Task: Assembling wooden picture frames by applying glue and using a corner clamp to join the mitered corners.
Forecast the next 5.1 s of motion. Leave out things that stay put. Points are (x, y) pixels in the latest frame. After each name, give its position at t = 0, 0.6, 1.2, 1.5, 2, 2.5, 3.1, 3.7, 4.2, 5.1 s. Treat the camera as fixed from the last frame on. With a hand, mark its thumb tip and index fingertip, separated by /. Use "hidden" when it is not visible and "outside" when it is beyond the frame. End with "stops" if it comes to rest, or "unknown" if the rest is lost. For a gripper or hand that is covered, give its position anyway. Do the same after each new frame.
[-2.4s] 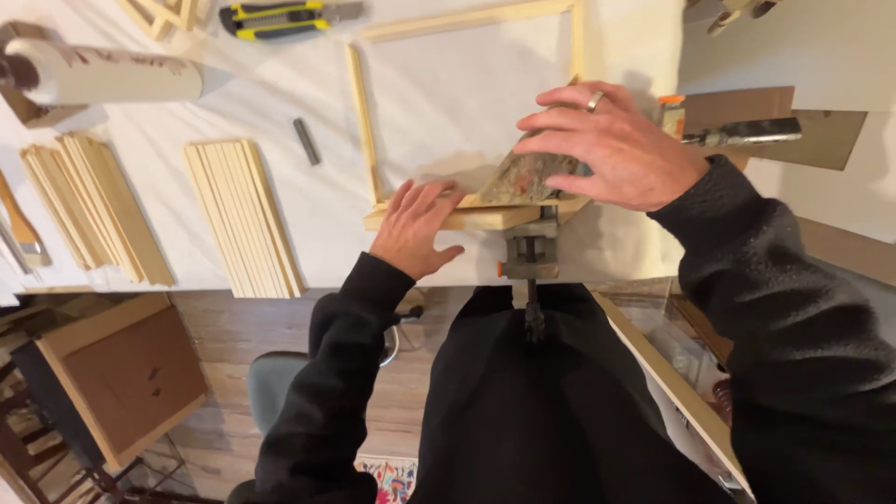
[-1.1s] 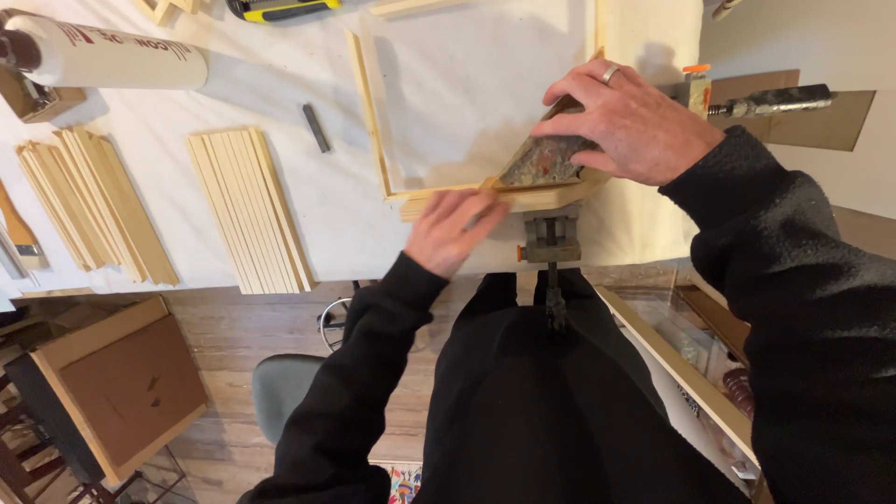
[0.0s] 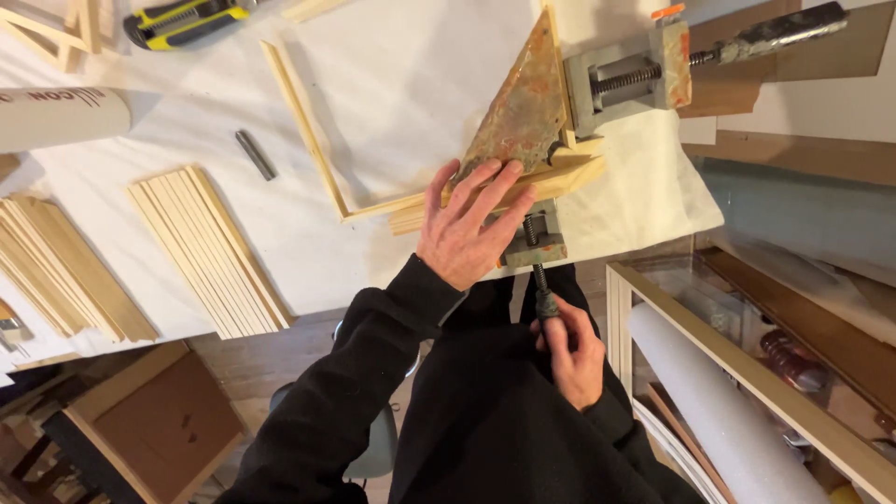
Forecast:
metal corner clamp: (529, 133) (526, 128) (531, 123) (536, 127) (538, 107) (534, 92) (534, 92) (526, 97) stops
thin wooden picture frame: (427, 84) (416, 88) (424, 92) (422, 91) (439, 85) (433, 69) (431, 64) (441, 44) (431, 71) (433, 82)
wooden spacer block: (504, 196) (496, 198) (500, 198) (499, 201) (485, 201) (484, 188) (484, 190) (483, 187) (483, 192) (482, 199)
left hand: (509, 219)/(526, 192) (503, 221)/(521, 193) (508, 220)/(527, 193) (515, 216)/(529, 190) (569, 213)/(573, 165) (570, 201)/(575, 148) (565, 201)/(571, 152) (568, 209)/(578, 146) (562, 203)/(570, 156) (558, 203)/(562, 163)
right hand: (544, 321)/(554, 298) (559, 320)/(535, 317) (570, 315)/(535, 308) (575, 305)/(534, 313) outside outside outside outside outside (757, 88)/(767, 51)

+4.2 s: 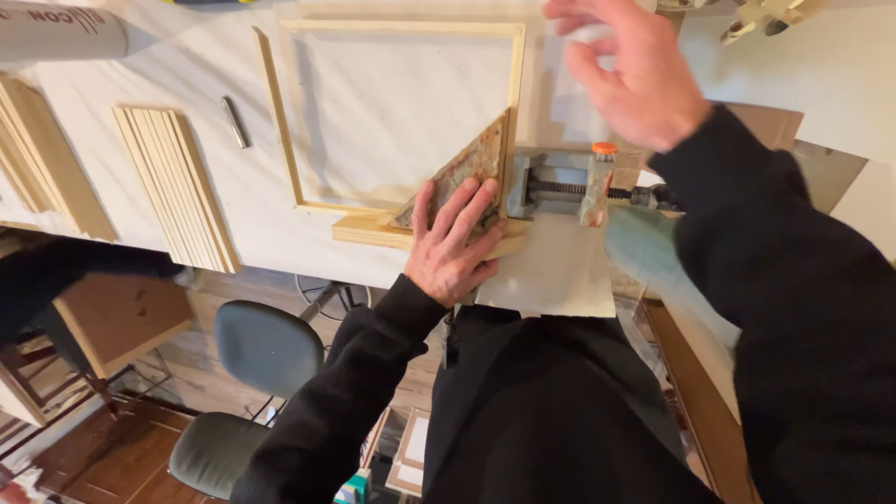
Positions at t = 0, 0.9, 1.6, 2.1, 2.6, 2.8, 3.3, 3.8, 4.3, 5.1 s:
metal corner clamp: (476, 165) (476, 169) (480, 168) (476, 168) (469, 167) (469, 166) (472, 174) (477, 170) (458, 182) (439, 221)
thin wooden picture frame: (396, 120) (398, 128) (396, 130) (396, 129) (391, 132) (385, 133) (381, 144) (374, 145) (362, 159) (381, 145)
wooden spacer block: (420, 235) (420, 239) (419, 239) (419, 238) (415, 241) (411, 241) (428, 242) (474, 254) (471, 259) (412, 259)
left hand: (488, 260)/(498, 226) (486, 258)/(492, 228) (487, 264)/(494, 231) (487, 261)/(495, 231) (484, 261)/(492, 229) (481, 263)/(489, 232) (477, 262)/(483, 219) (474, 269)/(484, 228) (459, 269)/(474, 232) (344, 235)/(367, 229)
right hand: (572, 49)/(554, 20) (668, 211)/(684, 182) (686, 178)/(678, 173) (670, 201)/(669, 177) (634, 205)/(661, 187) (640, 188)/(665, 182) (592, 316)/(594, 311) (466, 337)/(450, 344) (449, 351)/(456, 345) (405, 284)/(470, 272)

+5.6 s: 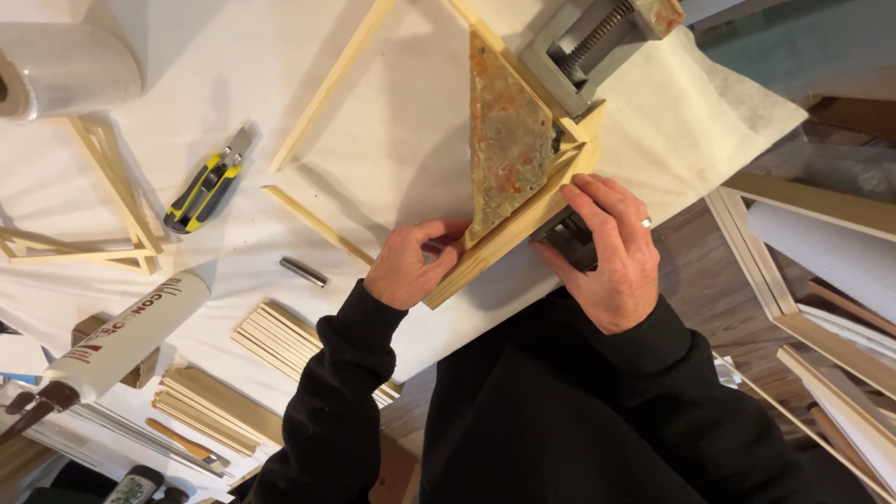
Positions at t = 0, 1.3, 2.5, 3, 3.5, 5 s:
thin wooden picture frame: (420, 147) (423, 141) (411, 140) (411, 130) (405, 131) (421, 134)
right hand: (541, 242)/(570, 185) (547, 243)/(572, 189) (562, 230)/(590, 175) (575, 144)/(605, 117) (617, 156)/(632, 128) (711, 278)/(705, 264)

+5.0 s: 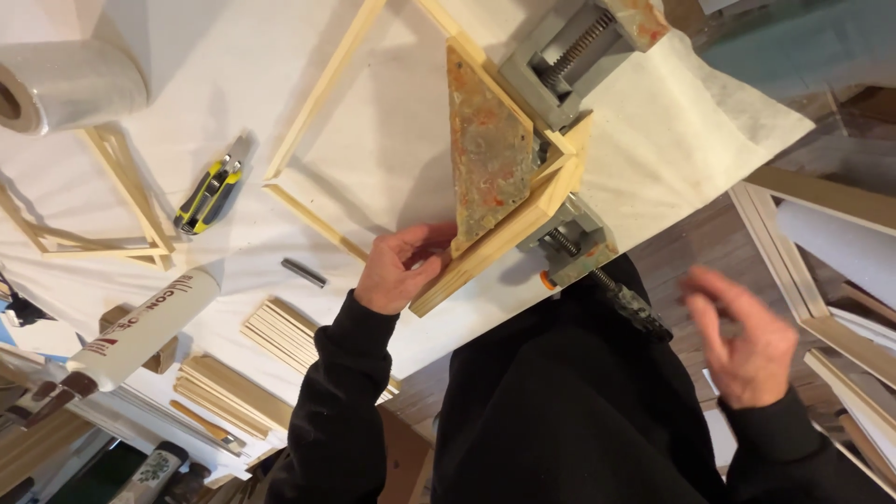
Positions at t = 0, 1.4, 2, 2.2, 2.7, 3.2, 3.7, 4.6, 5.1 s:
metal corner clamp: (493, 151) (488, 152) (485, 156) (498, 159) (521, 167) (493, 169) (567, 66) (509, 155) (509, 155)
thin wooden picture frame: (413, 140) (407, 136) (405, 139) (417, 148) (429, 170) (420, 156) stops
wooden spacer block: (497, 238) (486, 240) (487, 238) (498, 240) (536, 236) (498, 235) stops
gray strip of nails: (304, 273) (304, 273) (304, 273) (304, 273) (304, 273) (304, 273) (304, 273) (304, 273) (348, 293)
left hand: (438, 260)/(454, 229) (432, 262)/(445, 227) (434, 262)/(448, 229) (435, 243)/(436, 217) (623, 250)/(593, 178) (630, 300)/(628, 301) (723, 226)/(710, 260) (376, 249)/(362, 260) (376, 264)/(365, 262)
right hand: (698, 292)/(693, 278) (630, 327)/(632, 301) (647, 308)/(610, 317) (658, 304)/(624, 321) (641, 327)/(648, 302) (701, 20)/outside outside outside (596, 327)/(566, 305)

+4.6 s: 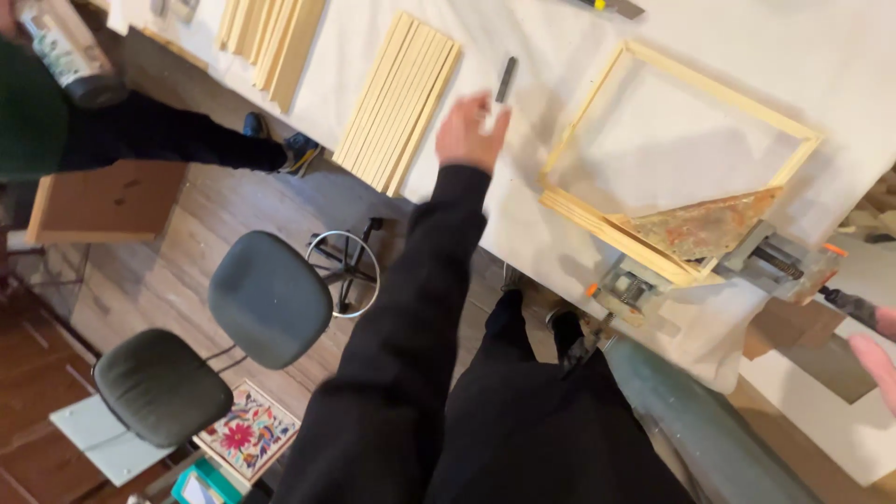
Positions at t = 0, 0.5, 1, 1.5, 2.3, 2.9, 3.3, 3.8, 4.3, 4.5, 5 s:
gray strip of nails: (505, 80) (507, 112) (475, 270) (465, 285) (467, 297) (480, 307) (493, 176) (481, 143) stops
left hand: (513, 120)/(493, 106) (518, 128)/(515, 115) (500, 283)/(515, 278) (489, 294)/(499, 294) (488, 313)/(500, 310) (495, 313)/(508, 310) (500, 187)/(505, 174) (584, 322)/(592, 300) (695, 321)/(705, 311) (695, 282)/(703, 275) (693, 275)/(699, 267)
right hand: (852, 360)/(869, 342) (636, 337)/(648, 311) (518, 293)/(511, 265) (507, 305)/(503, 282) (504, 321)/(508, 303) (507, 323)/(519, 313) (597, 311)/(592, 306) (622, 332)/(620, 321) (742, 323)/(738, 314) (878, 223)/outside outside

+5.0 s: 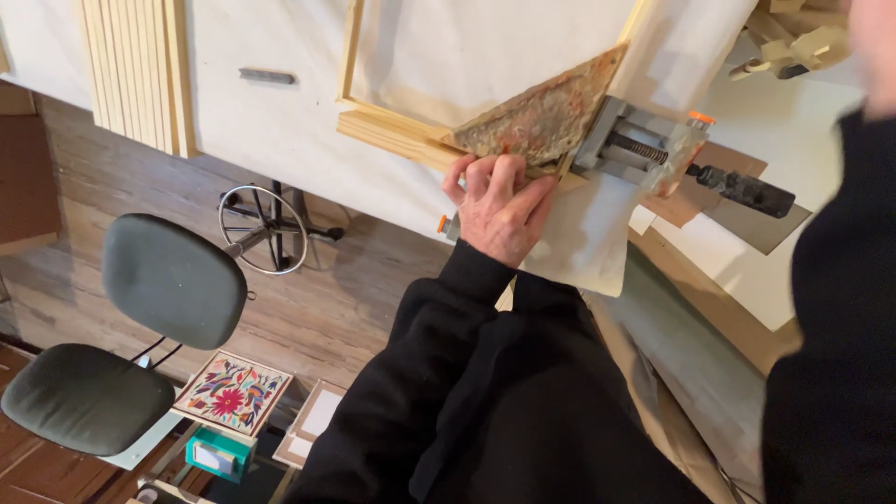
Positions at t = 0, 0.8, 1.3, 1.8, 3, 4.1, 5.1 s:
wooden-handled hammer: hidden (609, 112) (601, 113) (705, 213) (600, 261) (683, 295) (623, 244)
left hand: (548, 191)/(550, 182) (541, 191)/(541, 181) (541, 191)/(538, 178) (544, 193)/(540, 185) (537, 190)/(533, 186) (554, 189)/(554, 110) (542, 176)/(544, 99)
right hand: (739, 77)/(754, 82) (563, 177)/(588, 178) (562, 174)/(587, 176) (619, 293)/(644, 292) (599, 354)/(625, 325) (636, 400)/(646, 381) (608, 343)/(621, 335)

